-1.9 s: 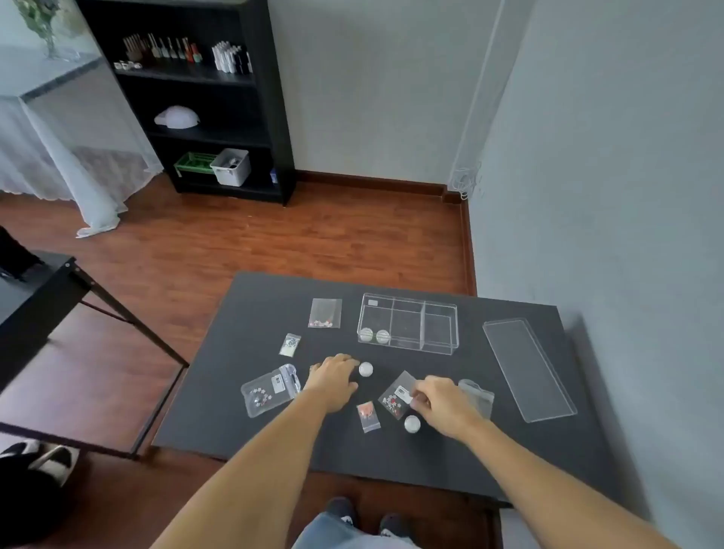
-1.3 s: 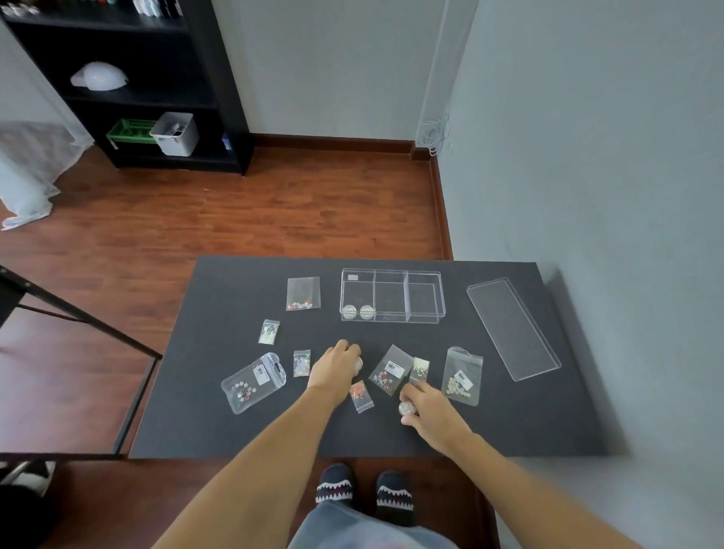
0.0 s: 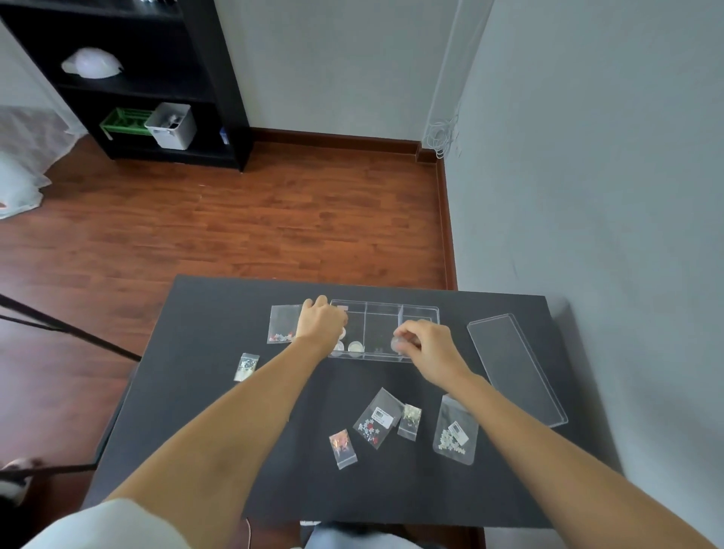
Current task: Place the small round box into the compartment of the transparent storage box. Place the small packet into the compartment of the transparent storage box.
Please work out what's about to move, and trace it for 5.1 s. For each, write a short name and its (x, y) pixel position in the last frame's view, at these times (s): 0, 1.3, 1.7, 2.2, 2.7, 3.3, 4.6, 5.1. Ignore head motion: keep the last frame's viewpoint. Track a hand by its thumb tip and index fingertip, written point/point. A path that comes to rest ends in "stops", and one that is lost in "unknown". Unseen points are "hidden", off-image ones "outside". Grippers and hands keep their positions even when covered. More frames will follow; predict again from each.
small round white box: (398, 344) (353, 331) stops
small orange packet: (343, 448) (343, 448) (343, 448) (343, 448) (349, 450) (346, 427) (377, 347) (373, 348)
small yellowish packet: (409, 421) (409, 421) (409, 421) (409, 421) (408, 416) (404, 428) (441, 371) (401, 343)
left hand: (324, 328)/(339, 324) (321, 342)/(328, 330) (321, 340)/(329, 332) (325, 353)/(323, 331) (349, 459)/(349, 419) (344, 429)/(346, 434) (358, 332)/(366, 329) (293, 345)/(296, 334)
right hand: (397, 342)/(396, 336) (358, 322)/(351, 323) (364, 324)/(361, 329) (372, 327)/(361, 312) (400, 430)/(410, 400) (411, 427)/(410, 425) (439, 363)/(452, 366) (411, 337)/(405, 343)

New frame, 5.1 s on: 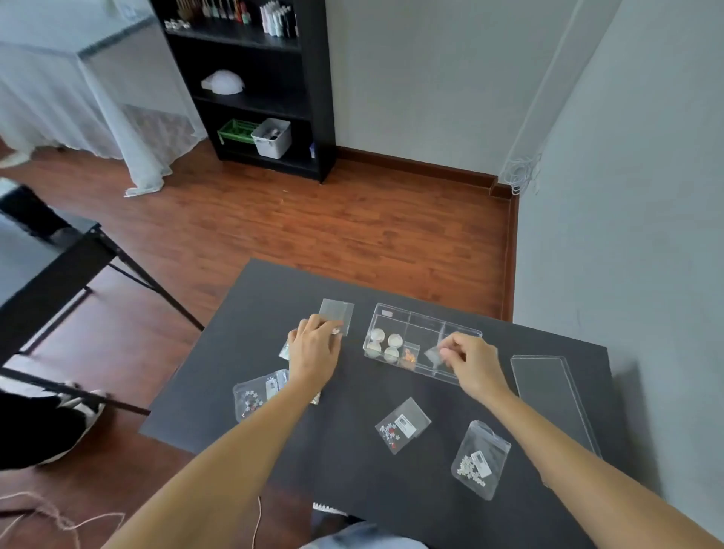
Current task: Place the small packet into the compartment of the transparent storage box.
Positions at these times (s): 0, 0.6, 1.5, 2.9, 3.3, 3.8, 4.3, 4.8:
small yellowish packet: (436, 354) (418, 363) (423, 356) (423, 356) (423, 356) (423, 356) (423, 356) hidden
small pale green packet: (285, 351) (291, 345) (271, 343) (412, 328) (418, 346) (417, 346) (412, 353) (409, 354)
small bluish packet: (316, 397) (316, 397) (316, 397) (430, 372) (460, 370) (461, 380) (455, 369) (425, 349)
left hand: (334, 334)/(339, 325) (294, 351)/(282, 334) (269, 344)/(273, 344) (406, 321)/(408, 325) (403, 329)/(415, 338) (398, 324)/(411, 334) (398, 331)/(403, 340) (404, 410)/(398, 387)
right hand: (446, 352)/(439, 356) (425, 350)/(417, 358) (338, 374)/(336, 372) (450, 382)/(443, 381) (475, 377)/(468, 375) (478, 384)/(471, 383) (470, 370)/(462, 367) (440, 345)/(430, 346)

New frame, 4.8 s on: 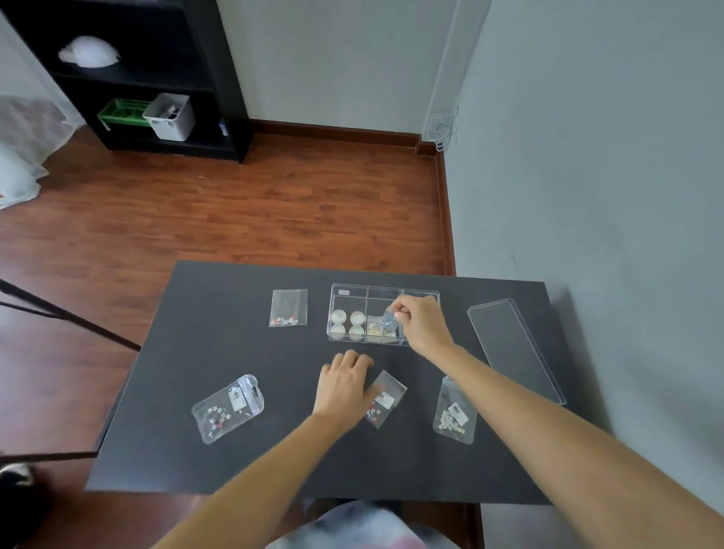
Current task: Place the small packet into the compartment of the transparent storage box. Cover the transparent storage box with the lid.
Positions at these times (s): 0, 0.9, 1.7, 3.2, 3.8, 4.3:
labelled packet of colored beads: (385, 400) (376, 386) (420, 309) (426, 324) hidden hidden
clear pouch of white beads: (456, 411) (456, 411) (466, 410) (455, 346) (425, 315) (421, 324)
clear zip pouch of mixed beads: (227, 409) (227, 409) (227, 409) (227, 409) (243, 397) (246, 399)
left hand: (381, 384)/(371, 363) (367, 389)/(372, 370) (407, 303)/(410, 301) (354, 314)/(353, 305) (262, 405)/(239, 372) (240, 402)/(246, 381)
right hand: (404, 314)/(394, 317) (395, 313)/(387, 296) (457, 404)/(462, 371) (470, 339)/(471, 330) (447, 299)/(437, 297) (433, 307)/(422, 302)

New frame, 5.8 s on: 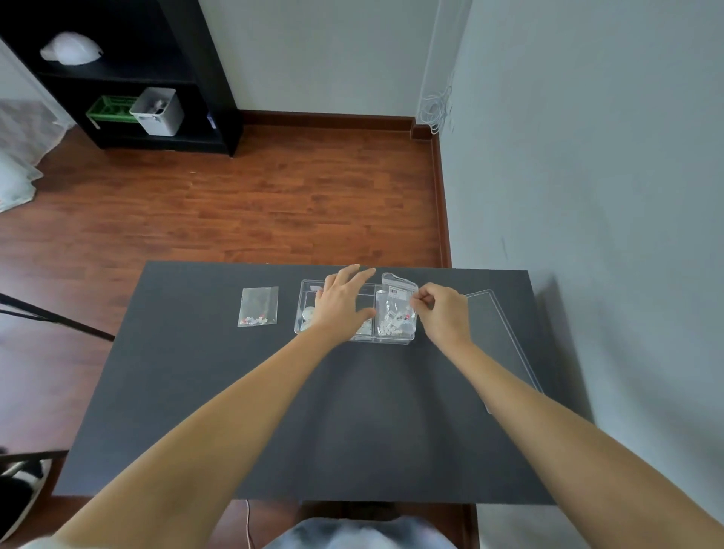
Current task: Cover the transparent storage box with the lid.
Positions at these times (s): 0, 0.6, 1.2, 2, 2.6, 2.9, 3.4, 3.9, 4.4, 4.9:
square clear packet of pink beads: (258, 307) (258, 307) (258, 307) (257, 323) (392, 303) (394, 310) stops
transparent rectangular lid: (500, 343) (500, 343) (500, 343) (500, 343) (500, 343) (500, 343) (500, 343) (500, 343) (491, 349) (492, 326)
left hand: (374, 310)/(370, 268) (377, 300)/(383, 280) (266, 304)/(250, 281) (248, 320)/(252, 316) (375, 312)/(381, 306) (384, 319)/(390, 305) (394, 319)/(382, 303) (437, 302)/(444, 286) (448, 323)/(454, 292) (436, 280)/(458, 265)
right hand: (413, 300)/(414, 303) (408, 304)/(406, 280) (412, 320)/(416, 292) (415, 324)/(414, 306) (418, 327)/(421, 300) (412, 324)/(406, 301) (405, 324)/(402, 312) (453, 360)/(472, 336) (479, 401)/(515, 373) (501, 379)/(511, 353)

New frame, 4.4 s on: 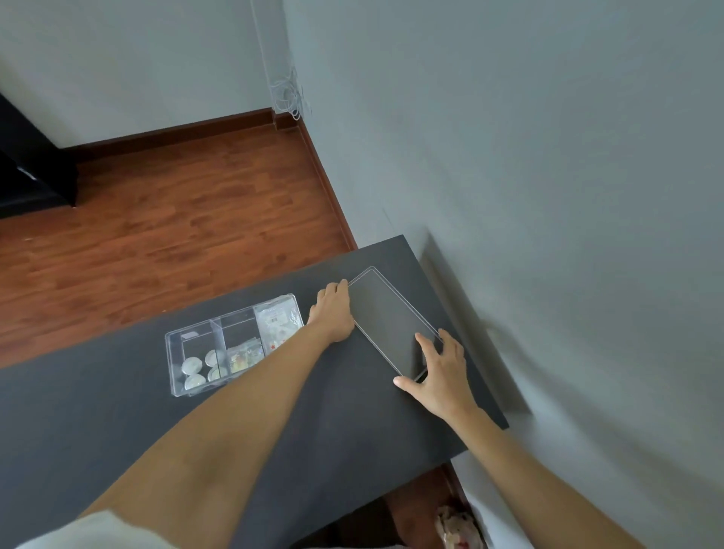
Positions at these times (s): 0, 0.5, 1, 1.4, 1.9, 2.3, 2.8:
transparent rectangular lid: (391, 323) (378, 304) (281, 276) (223, 322) (226, 338) (233, 346) (234, 347)
left hand: (343, 314)/(340, 281) (310, 280)/(328, 256) (202, 260)/(212, 249) (146, 325)/(155, 326) (152, 348)/(161, 363) (162, 367)/(180, 369) (167, 374)/(180, 373)
right hand: (395, 378)/(419, 336) (399, 354)/(404, 323) (348, 253)/(334, 293) (295, 301)/(295, 313) (295, 315)/(300, 331) (300, 327)/(300, 338) (300, 327)/(297, 338)

